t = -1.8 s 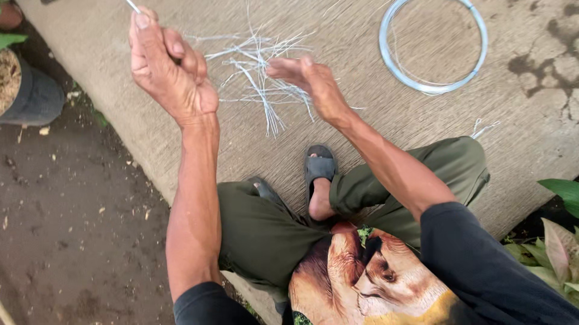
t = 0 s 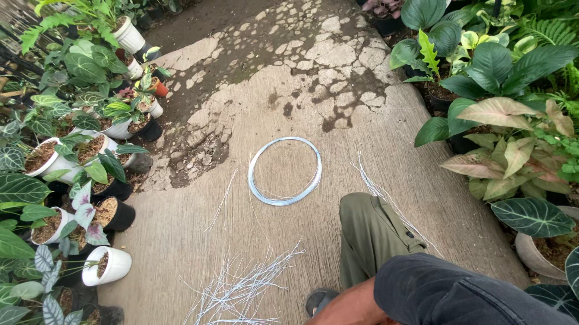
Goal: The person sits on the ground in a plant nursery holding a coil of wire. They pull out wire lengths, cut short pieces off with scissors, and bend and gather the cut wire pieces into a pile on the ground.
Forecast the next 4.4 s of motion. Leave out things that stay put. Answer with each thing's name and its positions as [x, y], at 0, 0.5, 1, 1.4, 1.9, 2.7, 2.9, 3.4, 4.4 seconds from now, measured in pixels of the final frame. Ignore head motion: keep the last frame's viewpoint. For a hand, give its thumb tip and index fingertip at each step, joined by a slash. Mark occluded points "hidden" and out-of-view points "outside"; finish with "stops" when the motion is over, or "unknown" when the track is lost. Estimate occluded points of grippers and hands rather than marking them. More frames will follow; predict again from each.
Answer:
looped bundle of white wire strands: hidden hidden [212, 303] [192, 299] [206, 293] [233, 290] [228, 290] [239, 289] [241, 298]

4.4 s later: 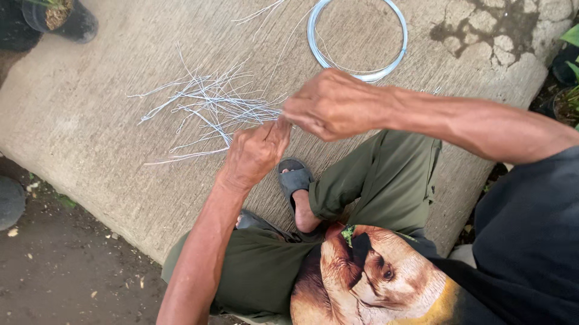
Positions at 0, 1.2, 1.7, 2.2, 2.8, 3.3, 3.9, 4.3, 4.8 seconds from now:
looped bundle of white wire strands: [273, 125] [281, 122] [276, 121] [276, 119] [273, 115] [272, 112] [285, 128] [281, 118] [288, 133]
left hand: [284, 132]/[284, 113] [283, 127]/[283, 114] [283, 122]/[283, 113] [279, 126]/[279, 106] [274, 124]/[273, 105] [277, 115]/[273, 102] [292, 136]/[290, 123] [285, 123]/[284, 109] [288, 140]/[290, 125]
right hand: [297, 112]/[304, 117] [304, 140]/[308, 143] [297, 122]/[295, 120] [290, 125]/[283, 115] [290, 115]/[281, 107] [305, 103]/[299, 101] [296, 103]/[294, 99] [303, 129]/[310, 129] [307, 119]/[310, 114]

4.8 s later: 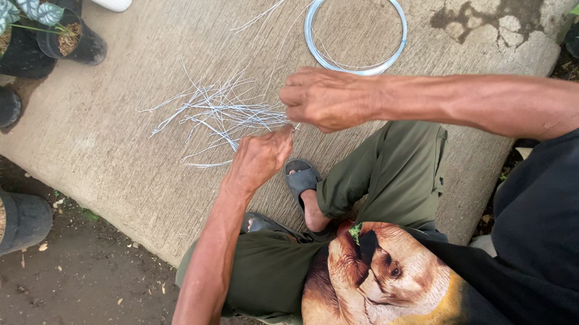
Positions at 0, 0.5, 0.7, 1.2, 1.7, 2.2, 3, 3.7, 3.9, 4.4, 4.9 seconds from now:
looped bundle of white wire strands: [288, 134] [275, 118] [277, 118] [295, 155] [287, 125] [274, 122] [284, 122] [292, 129] [287, 124] [288, 134] [296, 137]
left hand: [289, 140]/[290, 126] [278, 123]/[274, 109] [280, 121]/[276, 109] [296, 159]/[298, 152] [288, 130]/[284, 116] [278, 126]/[278, 118] [289, 123]/[294, 116] [296, 134]/[296, 121] [293, 130]/[292, 118] [295, 135]/[291, 140] [298, 142]/[299, 129]
right hand: [305, 118]/[308, 113] [293, 123]/[293, 122] [303, 119]/[308, 120] [307, 142]/[313, 144] [300, 122]/[296, 126] [308, 111]/[306, 106] [298, 122]/[290, 106] [299, 114]/[303, 124] [309, 120]/[294, 104] [310, 127]/[289, 119] [309, 139]/[321, 137]

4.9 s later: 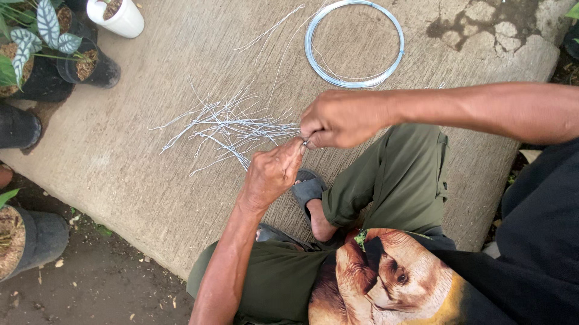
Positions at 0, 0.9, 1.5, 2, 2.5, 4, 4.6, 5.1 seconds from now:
looped bundle of white wire strands: [299, 146] [279, 133] [273, 128] [281, 131] [290, 134] [280, 127] [283, 134] [290, 151]
left hand: [301, 151]/[302, 139] [282, 139]/[288, 132] [277, 130]/[275, 119] [286, 134]/[286, 123] [294, 136]/[297, 128] [281, 128]/[289, 131] [280, 138]/[282, 140] [277, 150]/[281, 146]
right hand: [312, 148]/[323, 145] [312, 116]/[306, 113] [299, 139]/[291, 132] [306, 124]/[295, 119] [305, 138]/[301, 121] [291, 114]/[284, 100] [308, 127]/[299, 122] [313, 153]/[314, 147]

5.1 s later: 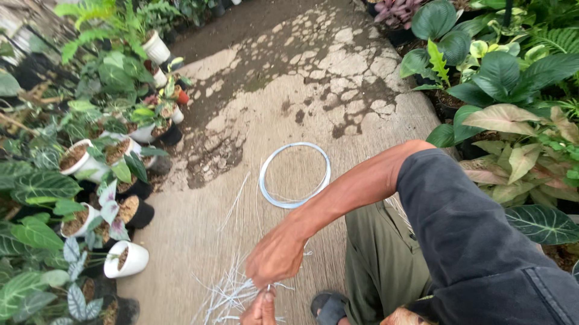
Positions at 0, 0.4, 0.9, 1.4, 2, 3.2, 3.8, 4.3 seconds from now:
looped bundle of white wire strands: [269, 289] [242, 288] [201, 287] [189, 285] outside hidden outside outside
left hand: [266, 294]/[269, 288] [236, 291]/[244, 289] [205, 287]/[218, 281] [196, 281]/[210, 281] outside unknown
right hand: [276, 282]/[273, 277] [244, 287]/[236, 287] [190, 274]/[180, 272] [188, 281]/[179, 273] outside outside outside outside

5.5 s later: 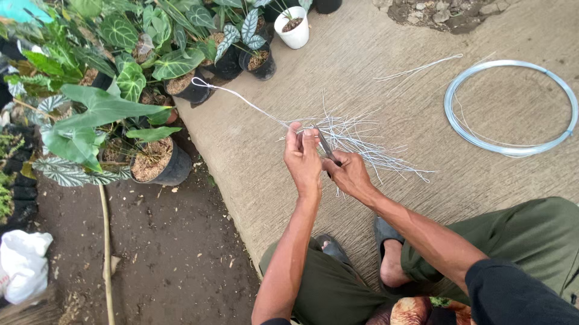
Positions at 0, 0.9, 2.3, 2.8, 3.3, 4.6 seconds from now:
looped bundle of white wire strands: [271, 117] [240, 132] [229, 141] [224, 141] [227, 140] [220, 162]
black-handled scissors: [327, 151] [378, 214] [348, 197] [330, 208] [326, 196] [360, 229]
left hand: [308, 132]/[301, 122] [271, 138]/[270, 134] [244, 148]/[248, 140] [244, 151]/[248, 144] [252, 154]/[257, 147] [232, 165]/[237, 170]
right hand: [324, 163]/[329, 173] [383, 203]/[374, 206] [349, 224]/[333, 209] [326, 235]/[320, 216] [328, 222]/[318, 208] [359, 244]/[366, 227]

